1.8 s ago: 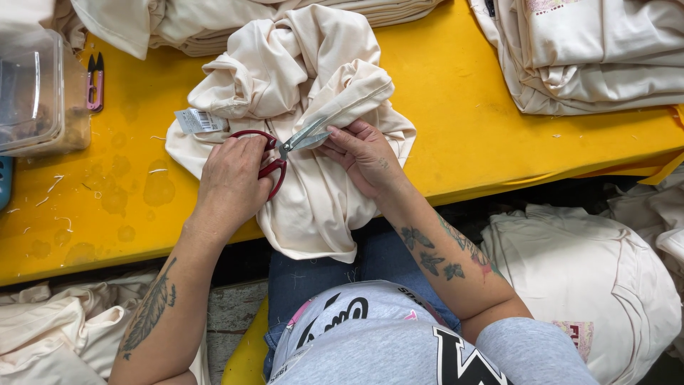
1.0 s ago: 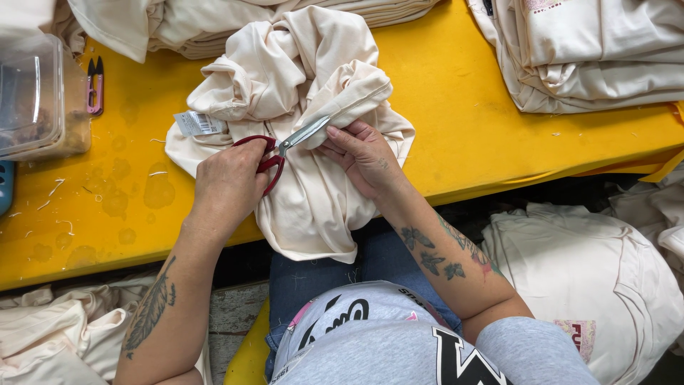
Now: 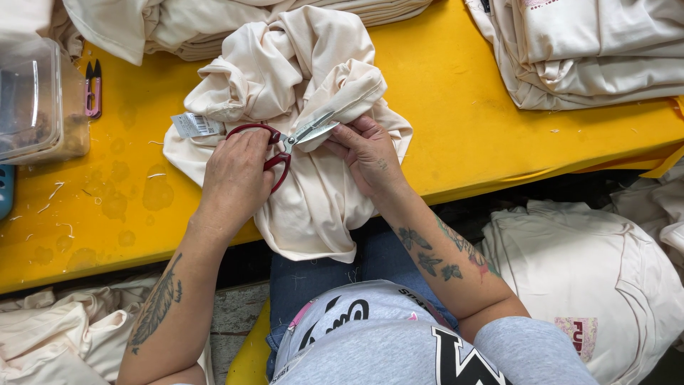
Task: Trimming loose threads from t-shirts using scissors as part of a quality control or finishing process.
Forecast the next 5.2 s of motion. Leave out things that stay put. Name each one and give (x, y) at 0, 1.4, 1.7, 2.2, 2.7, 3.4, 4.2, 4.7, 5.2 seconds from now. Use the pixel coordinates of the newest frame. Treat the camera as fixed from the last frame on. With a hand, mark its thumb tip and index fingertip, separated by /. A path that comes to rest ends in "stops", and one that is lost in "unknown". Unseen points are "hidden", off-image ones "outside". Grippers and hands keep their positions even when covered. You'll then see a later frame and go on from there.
red-handled scissors: (286, 141) (292, 136) (292, 135) (290, 136) (292, 134) (288, 138) (293, 134) (290, 137) (304, 138)
left hand: (261, 171)/(267, 143) (271, 161)/(273, 136) (275, 160)/(272, 139) (263, 160)/(271, 138) (266, 160)/(273, 136) (260, 164)/(268, 144) (267, 158)/(275, 133) (275, 162)/(273, 144) (300, 157)/(293, 147)
right hand: (330, 124)/(333, 114) (333, 123)/(336, 107) (330, 123)/(334, 109) (331, 123)/(336, 108) (328, 126)/(334, 111) (350, 107)/(350, 91) (331, 123)/(334, 108) (331, 122)/(335, 106) (330, 133)/(329, 113)

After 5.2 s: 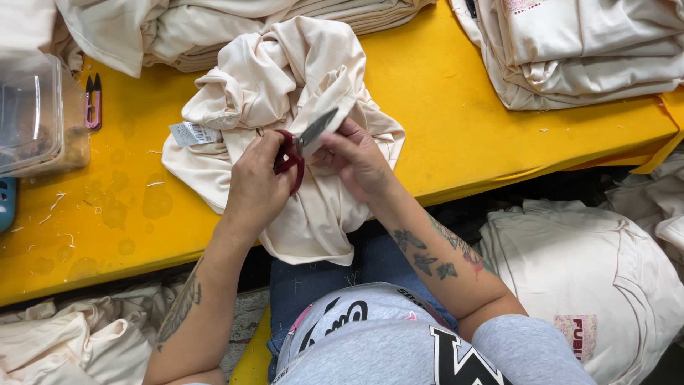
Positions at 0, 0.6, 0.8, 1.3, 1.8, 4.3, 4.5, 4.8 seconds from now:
red-handled scissors: (298, 143) (226, 144) (226, 141) (223, 129) (195, 119) (83, 189) stops
cream FUBU t-shirt: (295, 128) (294, 132) (293, 135) (294, 135) (292, 135) hidden (317, 71) (327, 84)
left hand: (295, 161)/(288, 152) (231, 164)/(220, 154) (260, 156)/(230, 148) (239, 145)/(225, 137) (224, 138)/(216, 124) unknown
right hand: (323, 138)/(322, 119) (320, 148)/(311, 147) (323, 176)/(320, 182) (337, 183)/(324, 186) (325, 193)/(319, 202) unknown

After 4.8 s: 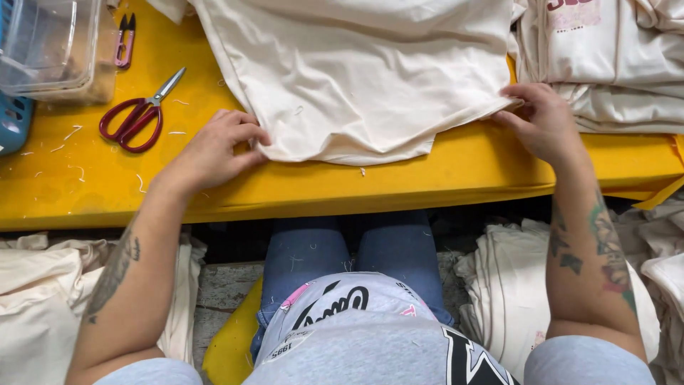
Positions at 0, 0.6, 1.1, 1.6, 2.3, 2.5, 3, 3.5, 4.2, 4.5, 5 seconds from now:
cream FUBU t-shirt: (363, 64) (347, 52) (338, 46) (342, 38) (348, 29) (349, 27) (355, 53) (356, 78) (354, 82) (353, 88) (358, 90)
left hand: (264, 159)/(268, 136) (176, 78)/(175, 84) (162, 73)/(157, 59) (158, 78)/(147, 65) (147, 97)/(144, 83) (138, 97)/(134, 80) (116, 95)/(141, 92) (160, 135)/(163, 132) (123, 140)/(114, 126) (261, 177)/(266, 162) (217, 161)/(213, 155)
right hand: (501, 115)/(504, 90) (491, 88)/(498, 93) (529, 50)/(508, 57) (524, 55)/(520, 52) (545, 44)/(540, 34) (556, 45)/(540, 36) (578, 54)/(552, 73) (509, 136)/(529, 130) (462, 160)/(478, 141) (494, 171)/(500, 170) (345, 173)/(351, 156)

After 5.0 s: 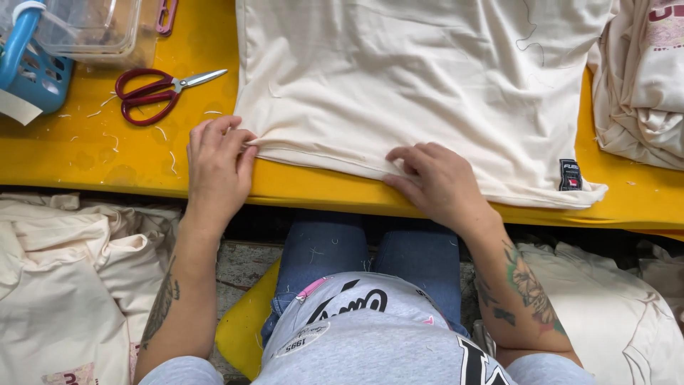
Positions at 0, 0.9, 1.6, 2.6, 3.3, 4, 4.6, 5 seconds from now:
red-handled scissors: (169, 89) (169, 89) (169, 89) (169, 89) (187, 89) (304, 138) (358, 147) (365, 143)
cream FUBU t-shirt: (411, 86) (480, 100) (426, 81) (425, 84) (421, 81) (436, 81) stops
left hand: (255, 147)/(251, 140) outside (304, 147)/(319, 139) (301, 162)/(312, 159) (160, 97)/(156, 77) (290, 158)/(294, 142) (313, 167)/(324, 137) (319, 162)/(331, 132)
right hand: (388, 178)/(397, 161) (333, 125)/(325, 130) (392, 113)/(366, 123) (518, 72)/(499, 60) (419, 123)/(417, 114) (392, 134)/(399, 120) stops

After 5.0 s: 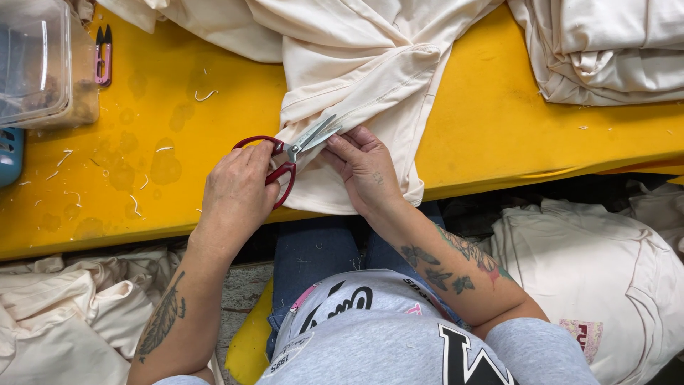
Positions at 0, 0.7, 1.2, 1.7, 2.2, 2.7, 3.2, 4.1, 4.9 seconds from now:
red-handled scissors: (289, 152) (286, 153) (285, 152) (296, 145) (297, 145) (296, 148) (299, 144) (186, 129) (182, 141)
left hand: (269, 177)/(272, 147) (267, 179)/(270, 152) (265, 180)/(268, 153) (271, 172)/(276, 138) (273, 174)/(277, 145) (272, 177)/(277, 148) (275, 174)/(280, 144) (199, 133)/(185, 114) (285, 127)/(284, 136)
right hand: (325, 137)/(330, 124) (325, 134)/(329, 123) (348, 120)/(350, 108) (341, 131)/(345, 117) (340, 130)/(344, 118) (340, 130)/(345, 119) (338, 131)/(342, 117) (399, 125)/(402, 118) (459, 72)/(455, 81)

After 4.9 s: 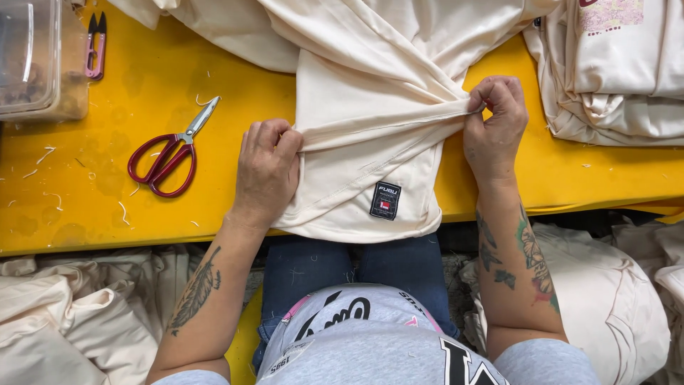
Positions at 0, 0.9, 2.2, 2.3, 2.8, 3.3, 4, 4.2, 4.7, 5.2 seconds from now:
cream FUBU t-shirt: (379, 107) (330, 88) (304, 75) (310, 66) (378, 11) (386, 10) (363, 2) (362, 3) outside outside
left hand: (297, 141)/(297, 151) (255, 117)/(246, 103) (368, 206)/(346, 159) (350, 163)/(345, 158) outside (332, 32)/outside outside outside (348, 38)/(348, 6) (314, 21)/(316, 16)
right hand: (478, 100)/(475, 110) (341, 161)/(360, 149) (314, 70)/(300, 78) (313, 59)/(303, 58) outside outside outside/(444, 4) outside outside outside

